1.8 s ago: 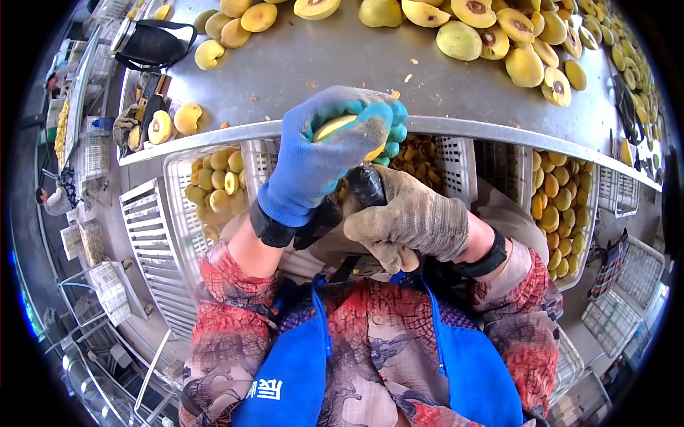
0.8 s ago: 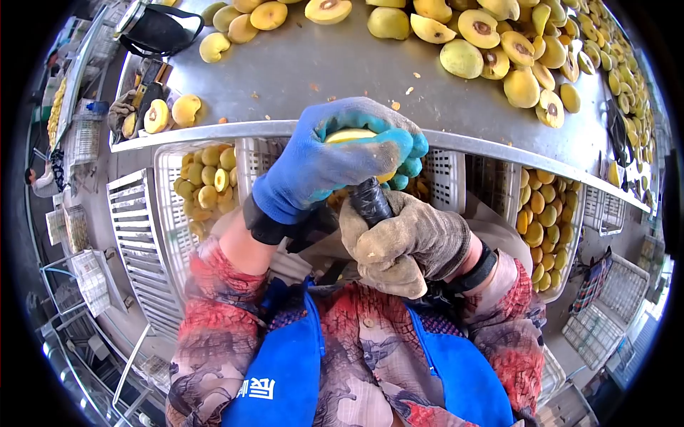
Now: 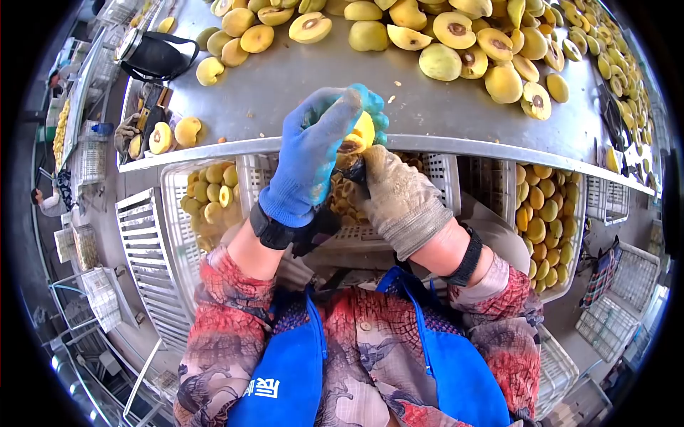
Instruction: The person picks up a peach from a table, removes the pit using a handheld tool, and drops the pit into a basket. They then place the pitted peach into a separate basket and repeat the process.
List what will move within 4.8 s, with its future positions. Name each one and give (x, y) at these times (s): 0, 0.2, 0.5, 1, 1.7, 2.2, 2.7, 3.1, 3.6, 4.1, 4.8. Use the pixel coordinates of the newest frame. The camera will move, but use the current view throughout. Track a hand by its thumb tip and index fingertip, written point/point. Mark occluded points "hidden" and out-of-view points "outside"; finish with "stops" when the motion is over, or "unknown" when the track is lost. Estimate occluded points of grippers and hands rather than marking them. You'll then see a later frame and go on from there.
black-handled pitting tool: (356, 169) (364, 164) (371, 173) (381, 185) (379, 200) (417, 135) (407, 97) (354, 140) (358, 137) (348, 144) (342, 158)
yellow peach half: (357, 132) (360, 132) (326, 123) hidden hidden hidden hidden hidden hidden hidden hidden
yellow peach half: (310, 28) (310, 28) (310, 28) (310, 28) (310, 28) (333, 36) (366, 114) (352, 118) (332, 121) (335, 127) (338, 138)
left hand: (349, 91)/(368, 98) (365, 94)/(374, 109) (341, 101)/(344, 90) (220, 154)/(220, 131) (297, 39)/(286, 19) (336, 37)/(321, 18) (345, 85)/(371, 75) (329, 91)/(365, 88) (295, 90)/(336, 73) (301, 100)/(335, 74) (313, 112)/(337, 88)
right hand: (356, 182)/(367, 160) (385, 166)/(386, 155) (398, 166)/(389, 131) (399, 184)/(398, 177) (389, 198)/(392, 193) (399, 143)/(411, 118) (385, 108)/(402, 78) (368, 138)/(372, 119) (341, 156)/(362, 125) (342, 162)/(356, 141) (330, 181)/(346, 151)

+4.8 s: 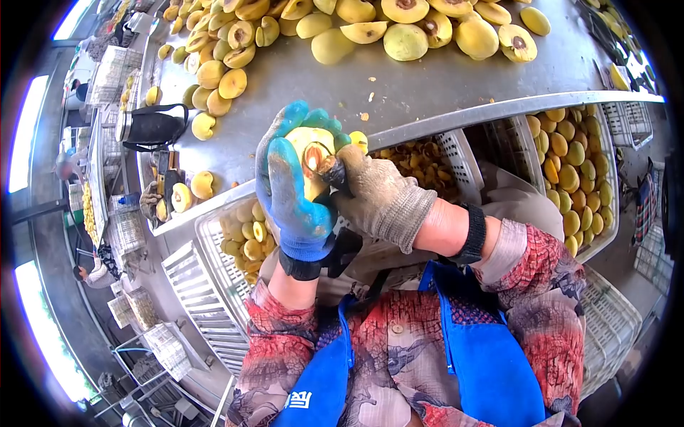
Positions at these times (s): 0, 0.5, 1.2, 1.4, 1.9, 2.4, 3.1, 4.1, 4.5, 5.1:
black-handled pitting tool: (333, 172) (341, 188) (351, 192) (355, 194) (361, 208) (358, 208) (368, 246) (402, 213) (366, 197) (367, 175)
yellow peach half: (310, 160) (321, 162) (336, 160) (328, 161) (335, 171) (333, 168) (343, 196) (188, 201) hidden hidden
yellow-green peach half: (332, 46) (332, 46) (332, 46) (332, 46) (332, 46) (332, 46) (332, 46) (332, 46) (332, 46) (287, 81)
left hand: (273, 148)/(296, 113) (290, 141)/(319, 116) (319, 140)/(342, 115) (334, 155)/(346, 121) (353, 167)/(368, 142) (352, 166)/(364, 143) (360, 219)/(382, 178) (192, 182)/(193, 166) (306, 80)/(292, 49) (288, 62)/(290, 55)
right hand: (328, 197)/(336, 164) (329, 222)/(339, 181) (343, 224)/(347, 196) (348, 232)/(347, 206) (351, 251)/(359, 239) (340, 243)/(353, 227) (367, 293)/(377, 284) (411, 202)/(410, 197) (380, 200)/(378, 195) (362, 198)/(358, 165)

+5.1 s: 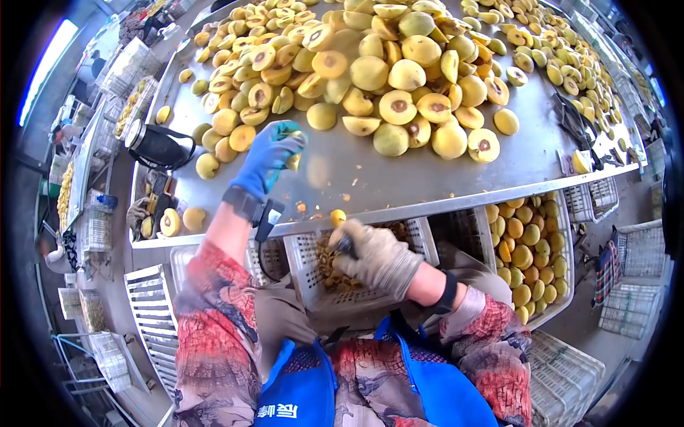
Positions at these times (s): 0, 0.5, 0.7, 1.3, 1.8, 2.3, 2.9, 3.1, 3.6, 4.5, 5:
black-handled pitting tool: (343, 244) (327, 219) (324, 218) (318, 236) (322, 250) (322, 256) (322, 257) (322, 258) (322, 267) (320, 263) (305, 257)
yellow-green peach half: (292, 153) (302, 204) (302, 206) (304, 215) (309, 223) (307, 223) (313, 224) (315, 226) (318, 234) (231, 209) (250, 218)
left hand: (298, 139)/(300, 132) (273, 183)/(301, 168) (276, 187)/(299, 171) (280, 202)/(299, 183) (295, 199)/(320, 192) (315, 216)/(322, 199) (322, 218)/(326, 202) (326, 220)/(334, 206) (323, 224)/(341, 214) (181, 180)/(234, 171) (220, 196)/(248, 182)
right hand: (337, 261)/(337, 236) (316, 236)/(331, 212) (316, 234)/(328, 214) (304, 256)/(317, 229) (309, 278)/(316, 262) (306, 283)/(309, 270) (310, 282)/(313, 260) (308, 283)/(315, 279) (313, 299)/(324, 298) (312, 281)/(317, 255) (316, 265)/(315, 251)

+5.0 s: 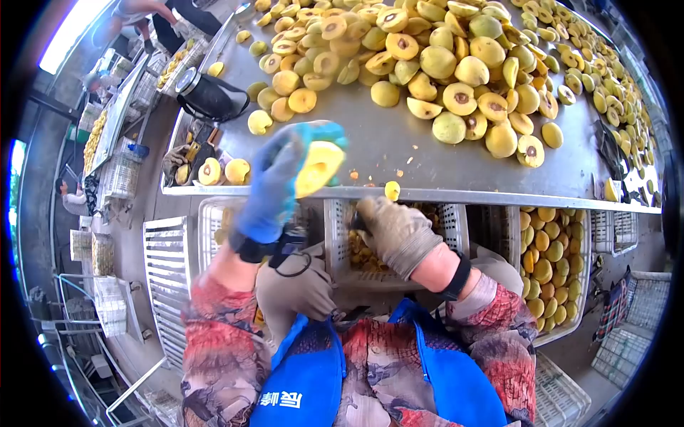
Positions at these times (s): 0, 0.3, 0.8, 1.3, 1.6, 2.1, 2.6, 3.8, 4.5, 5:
black-handled pitting tool: (356, 221) (393, 209) (558, 73) (495, 21) outside outside (370, 20) (453, 207) (363, 169) (361, 206)
yellow peach half: hidden hidden hidden hidden hidden hidden hidden (267, 122) (337, 175) (337, 190)
pile of peach halves: (427, 62) (427, 62) (440, 55) (432, 60) (401, 46) (383, 56) (364, 55) (390, 98) stops
left hand: (301, 135)/(326, 131) (222, 195)/(219, 161) (492, 94)/(511, 67) (469, 48)/(477, 37) (394, 17)/(399, 2) (319, 12)/(307, 6) (340, 25)/(333, 30) (253, 111)/(266, 99) (309, 145)/(346, 142) (310, 157)/(341, 158)
right hand: (365, 230)/(367, 217) (388, 217)/(392, 198) (542, 70)/(547, 72) (485, 22)/(487, 22) outside outside (375, 24)/(369, 16) (431, 226)/(436, 206) (345, 186)/(362, 152) (352, 217)/(367, 197)

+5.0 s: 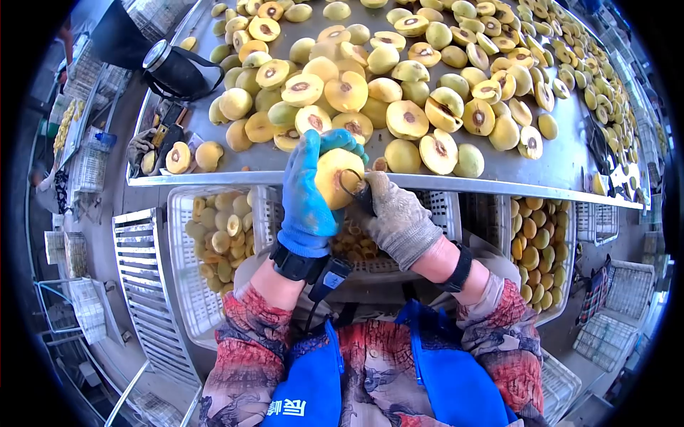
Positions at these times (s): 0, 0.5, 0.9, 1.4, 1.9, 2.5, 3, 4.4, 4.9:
black-handled pitting tool: (362, 195) (363, 199) (366, 214) (384, 217) (394, 226) (388, 220) (389, 190) (374, 207) (374, 229)
yellow peach half: (338, 178) (350, 182) (364, 190) (377, 189) (290, 201) hidden hidden hidden hidden
yellow peach half: (312, 121) (312, 121) (312, 121) (312, 121) (312, 121) (319, 122) (364, 149) (381, 190) (388, 204)
peach pit with yellow flesh: hidden hidden hidden hidden hidden hidden hidden (387, 192) (375, 204)
left hand: (305, 138)/(342, 139) (323, 141)/(355, 146) (362, 148)/(376, 160) (358, 139)/(386, 158) (275, 169)/(285, 162) (326, 125)/(309, 107) (352, 149)/(349, 117) (371, 160)/(390, 156) (401, 187)/(403, 185)
right hand: (353, 209)/(368, 185) (357, 210)/(369, 193) (353, 229)/(367, 197) (376, 243)/(378, 222) (400, 239)/(405, 220) (382, 239)/(389, 214) (370, 205)/(383, 180) (365, 220)/(378, 203) (366, 250)/(372, 219)

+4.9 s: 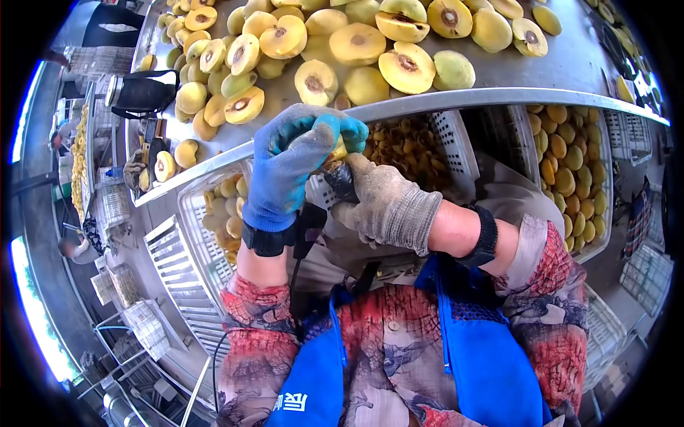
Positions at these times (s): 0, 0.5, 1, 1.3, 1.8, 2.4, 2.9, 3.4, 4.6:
black-handled pitting tool: (340, 180) (337, 191) (345, 185) (383, 197) (345, 181) (323, 149) (313, 142) (303, 150) (314, 186)
yellow peach half: (329, 148) (308, 155) (284, 136) (185, 198) hidden hidden hidden hidden hidden
yellow peach half: (245, 106) (245, 106) (245, 106) (245, 106) (254, 109) (281, 123) (277, 128) (272, 132) (295, 150)
peach pit with yellow flesh: (317, 153) (320, 166) (323, 176) hidden hidden hidden hidden hidden hidden
left hand: (328, 124)/(343, 120) (333, 131)/(347, 131) (249, 99)/(291, 89) (184, 182)/(174, 170) (256, 111)/(234, 100) (240, 102)/(270, 86) (233, 112)/(267, 81) (229, 121)/(253, 88) (267, 128)/(297, 111)
right hand: (331, 209)/(340, 169) (326, 233)/(331, 218) (349, 184)/(349, 170) (390, 188)/(390, 185) (344, 203)/(349, 171) (308, 178)/(322, 134) (305, 166)/(320, 136) (298, 162)/(308, 140) (301, 219)/(305, 181)

